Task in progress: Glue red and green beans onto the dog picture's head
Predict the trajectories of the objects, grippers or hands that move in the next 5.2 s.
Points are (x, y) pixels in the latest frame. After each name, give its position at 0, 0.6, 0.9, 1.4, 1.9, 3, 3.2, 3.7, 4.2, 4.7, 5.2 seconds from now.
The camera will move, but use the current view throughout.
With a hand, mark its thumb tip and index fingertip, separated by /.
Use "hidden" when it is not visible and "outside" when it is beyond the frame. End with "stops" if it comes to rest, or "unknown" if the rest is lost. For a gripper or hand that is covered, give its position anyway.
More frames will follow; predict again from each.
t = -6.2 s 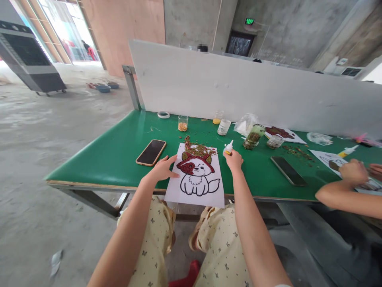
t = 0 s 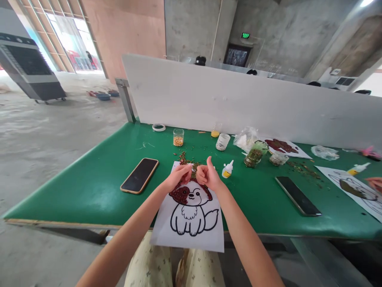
left hand: (193, 164)/(188, 177) (195, 168)/(192, 176) (182, 156)/(182, 159) (175, 153)/(177, 156) (177, 154)/(181, 155) (182, 158)/(181, 162) (182, 160)/(175, 164) (176, 155)/(177, 158) (180, 158)/(177, 162) (176, 156)/(177, 156) (174, 159)/(177, 157)
right hand: (211, 156)/(205, 176) (202, 160)/(196, 178) (211, 156)/(204, 172) (218, 153)/(212, 167) (215, 154)/(210, 168) (221, 153)/(215, 166) (219, 153)/(213, 165) (204, 160)/(203, 165) (212, 157)/(211, 160) stops

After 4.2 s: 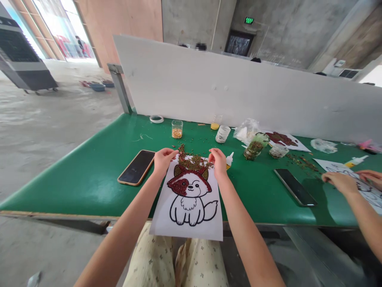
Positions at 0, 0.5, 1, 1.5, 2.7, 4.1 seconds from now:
left hand: (179, 151)/(176, 154) (174, 148)/(175, 148) (172, 151)/(175, 150) (168, 150)/(160, 140) (166, 151)/(161, 147) (162, 152)/(159, 148)
right hand: (212, 149)/(211, 152) (214, 148)/(212, 150) (212, 147)/(210, 152) (191, 155)/(189, 156) (183, 153)/(181, 153) (171, 168)/(171, 170)

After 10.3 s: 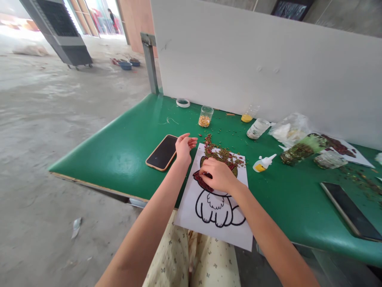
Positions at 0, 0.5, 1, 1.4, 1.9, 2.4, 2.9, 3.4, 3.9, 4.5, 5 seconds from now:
left hand: (191, 140)/(189, 134) (191, 139)/(189, 134) (191, 139)/(189, 134) (191, 139)/(190, 134) (191, 139)/(190, 134) (191, 139)/(190, 134) (191, 139)/(190, 134) (202, 141)/(201, 136) (200, 135)/(196, 132) (198, 135)/(195, 133) (194, 137)/(192, 132)
right hand: (202, 174)/(202, 177) (202, 174)/(202, 178) (198, 176)/(200, 177) (200, 176)/(201, 177) (199, 176)/(201, 178) (200, 176)/(201, 179) (208, 171)/(204, 174) (228, 150)/(229, 154) (232, 146)/(232, 152) (237, 145)/(232, 147) (237, 145)/(232, 143)

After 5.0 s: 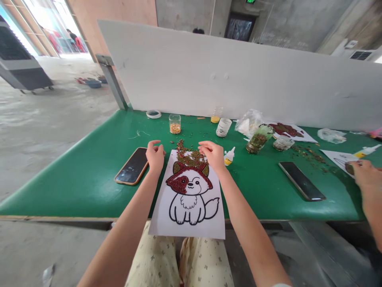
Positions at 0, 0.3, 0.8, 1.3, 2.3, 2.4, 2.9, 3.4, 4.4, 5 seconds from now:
right hand: (202, 147)/(198, 146) (209, 143)/(203, 144) (206, 148)/(203, 145) (206, 149)/(203, 145) (210, 146)/(209, 138) (209, 143)/(209, 135) (206, 135)/(205, 133) unknown

